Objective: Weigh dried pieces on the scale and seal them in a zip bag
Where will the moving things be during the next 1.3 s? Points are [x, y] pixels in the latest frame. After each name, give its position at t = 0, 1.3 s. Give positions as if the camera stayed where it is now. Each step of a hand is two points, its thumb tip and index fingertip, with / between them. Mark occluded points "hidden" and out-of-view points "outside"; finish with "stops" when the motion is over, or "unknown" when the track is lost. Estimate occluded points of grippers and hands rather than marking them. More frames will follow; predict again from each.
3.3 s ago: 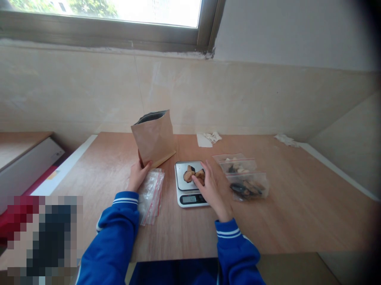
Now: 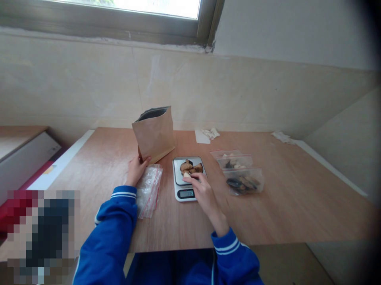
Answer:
right hand: [195, 181]/[183, 180] [200, 173]/[193, 168]

